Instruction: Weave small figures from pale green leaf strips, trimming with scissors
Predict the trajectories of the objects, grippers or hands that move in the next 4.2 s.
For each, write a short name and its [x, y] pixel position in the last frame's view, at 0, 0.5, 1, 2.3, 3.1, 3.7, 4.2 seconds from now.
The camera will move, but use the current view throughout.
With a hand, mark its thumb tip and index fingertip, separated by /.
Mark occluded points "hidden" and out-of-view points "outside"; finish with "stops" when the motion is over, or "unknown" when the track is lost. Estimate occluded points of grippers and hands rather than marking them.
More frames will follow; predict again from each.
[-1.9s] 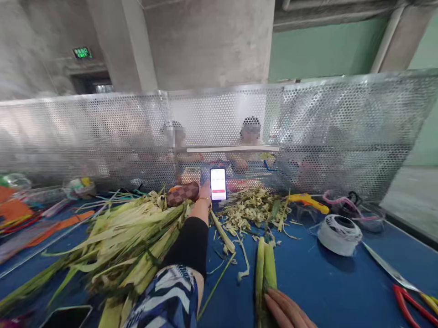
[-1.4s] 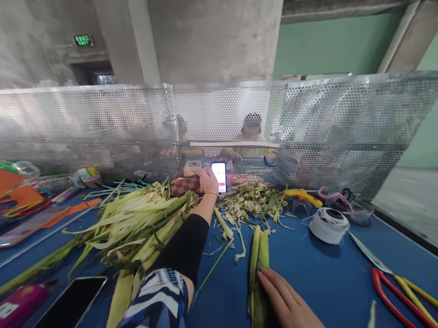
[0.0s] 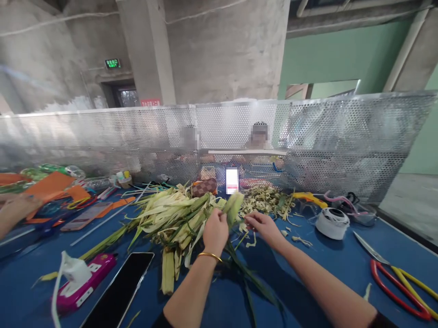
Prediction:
green corn husk bundle with long leaves: [231, 213] [214, 210] [224, 222] stops
pale green husk strip: [244, 227] [261, 215] [269, 242] [284, 251] [285, 253] [307, 303] [304, 303]
left hand: [223, 215]/[225, 217] [208, 213]/[208, 211] [285, 253]/[285, 261] [285, 254]/[284, 251] [288, 254]/[285, 254] [307, 278]/[298, 267] [297, 260]/[291, 265]
right hand: [245, 219]/[245, 223] [270, 219]/[274, 227] [283, 263]/[285, 273] [298, 248]/[298, 254] [301, 252]/[303, 255] [302, 255]/[303, 257] [296, 260]/[296, 260]

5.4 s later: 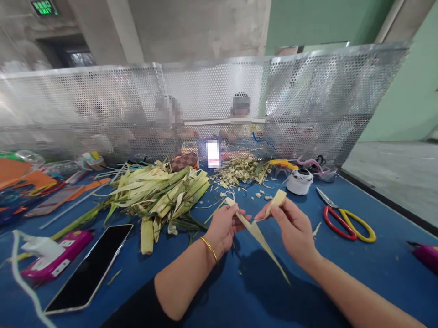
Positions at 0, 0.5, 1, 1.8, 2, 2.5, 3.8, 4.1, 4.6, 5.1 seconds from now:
pale green husk strip: [259, 232] [276, 230] [286, 237] [247, 220] [246, 209] [233, 197] [237, 204] [229, 227] [235, 226] [249, 211]
scissors with red and yellow handles: [337, 211] [337, 211] [337, 211] [337, 211] [337, 212] [319, 190] [280, 213] [294, 213] [311, 220] [311, 220]
left hand: [238, 205]/[239, 209] [223, 196]/[222, 201] [242, 201]/[243, 199] [256, 217]/[258, 220] [251, 209]/[253, 214] [236, 195]/[237, 204] [243, 203]/[243, 207] [246, 207]/[246, 203] [251, 211]/[252, 207] [253, 214]/[253, 215]
right hand: [271, 204]/[264, 214] [365, 183]/[366, 200] [296, 191]/[293, 201] [300, 204]/[303, 201] [337, 216]/[340, 217] [311, 201]/[304, 189] [274, 219]/[273, 209] [298, 214]/[294, 211] [255, 192]/[257, 198] [260, 203]/[254, 197]

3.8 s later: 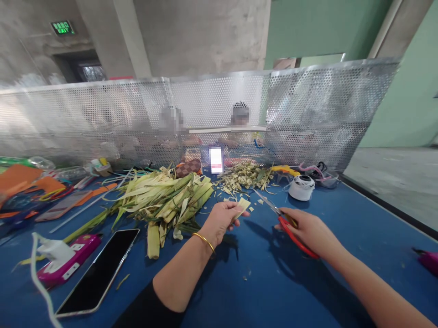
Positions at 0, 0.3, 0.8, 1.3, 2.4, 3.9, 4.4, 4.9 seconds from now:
pale green husk strip: [241, 209] [233, 231] [236, 229] [250, 215] [264, 220] [260, 217] [265, 233] [265, 233]
scissors with red and yellow handles: [283, 218] [296, 218] [303, 220] stops
broad pale husk leaf: hidden hidden hidden hidden hidden [174, 177] [226, 174] [236, 191]
left hand: [247, 208]/[247, 212] [250, 211]/[249, 208] [254, 215]/[256, 212] [257, 219]/[256, 219] [170, 181]/[171, 175] [166, 185]/[165, 180] [218, 187]/[218, 187] [227, 197]/[225, 202]
right hand: [277, 224]/[276, 215] [301, 219]/[297, 216] [258, 197]/[260, 203] [264, 208]/[257, 202] [282, 231]/[288, 244] [275, 227]/[284, 245] [263, 201]/[262, 204] [248, 192]/[247, 190]

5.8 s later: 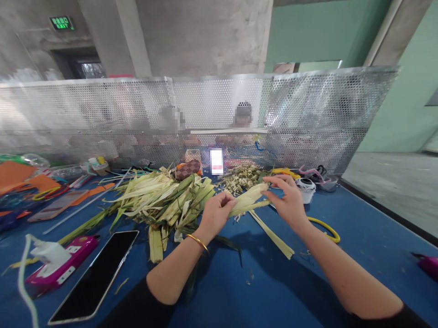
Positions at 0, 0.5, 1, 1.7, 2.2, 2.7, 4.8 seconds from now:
broad pale husk leaf: [248, 199] [250, 203] [249, 203] [248, 200] [267, 183] [235, 207] [271, 186]
left hand: [235, 202]/[234, 206] [237, 204]/[236, 210] [238, 207]/[238, 206] [227, 208]/[224, 216] [183, 189]/[184, 192] [235, 199]/[236, 203] [207, 191]/[202, 183]
right hand: [265, 190]/[262, 182] [263, 192]/[262, 197] [262, 195]/[263, 200] [270, 190]/[270, 195] [280, 182]/[280, 186] [245, 207]/[246, 211] [262, 192]/[261, 196]

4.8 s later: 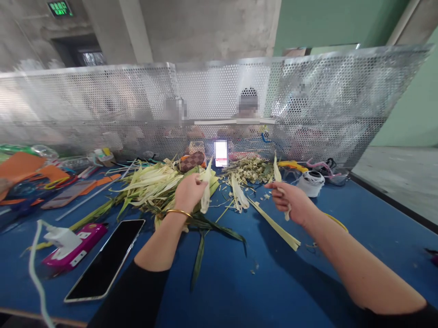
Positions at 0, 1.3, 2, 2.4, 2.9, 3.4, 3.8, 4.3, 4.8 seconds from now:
scissors with red and yellow handles: [328, 219] [328, 219] [328, 219] [328, 219] [301, 211] [274, 210] [267, 213] [281, 200] [310, 213]
broad pale husk leaf: [278, 178] [234, 190] [251, 192] [249, 195] [250, 195] [237, 189] [241, 193] [244, 190] [284, 205]
left hand: [211, 182]/[207, 174] [244, 186]/[241, 192] [254, 201]/[253, 191] [246, 197]/[248, 205] [249, 195]/[247, 198] [239, 187]/[236, 189] [242, 191]/[239, 192] [244, 188]/[241, 195] [263, 202]/[263, 220]
right hand: [268, 184]/[267, 188] [253, 189]/[253, 199] [254, 195]/[255, 201] [275, 200]/[272, 203] [310, 218]/[300, 203] [268, 221]/[262, 202] [261, 219]/[257, 209] [278, 205]/[278, 199] [270, 212]/[263, 186]

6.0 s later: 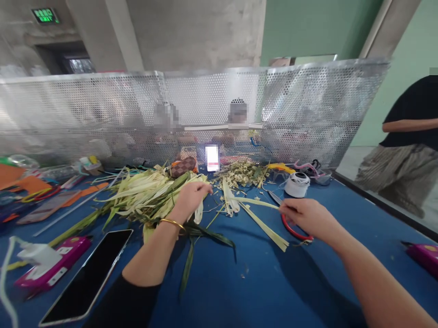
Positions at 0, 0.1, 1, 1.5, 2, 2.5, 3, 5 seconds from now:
scissors with red and yellow handles: [286, 217] [286, 217] [286, 217] [286, 217] [286, 217] [286, 217] [286, 217] [278, 204]
broad pale husk leaf: [259, 203] [262, 210] [270, 227] stops
pale green husk leaf: hidden hidden [188, 174] [243, 216] [243, 206] [268, 196] [261, 207] [245, 185]
left hand: [209, 186]/[211, 195] [187, 178]/[191, 183] [176, 182]/[179, 185] [225, 210]/[225, 215] [251, 205]/[249, 213] [181, 174]/[184, 180] [249, 198]/[249, 181] [248, 180]/[249, 187]
right hand: [282, 209]/[285, 218] [284, 221]/[289, 232] [269, 216]/[276, 221] [258, 214]/[254, 214] [255, 213]/[256, 225] [287, 193]/[292, 207] [270, 203]/[271, 207] [265, 210]/[265, 204]

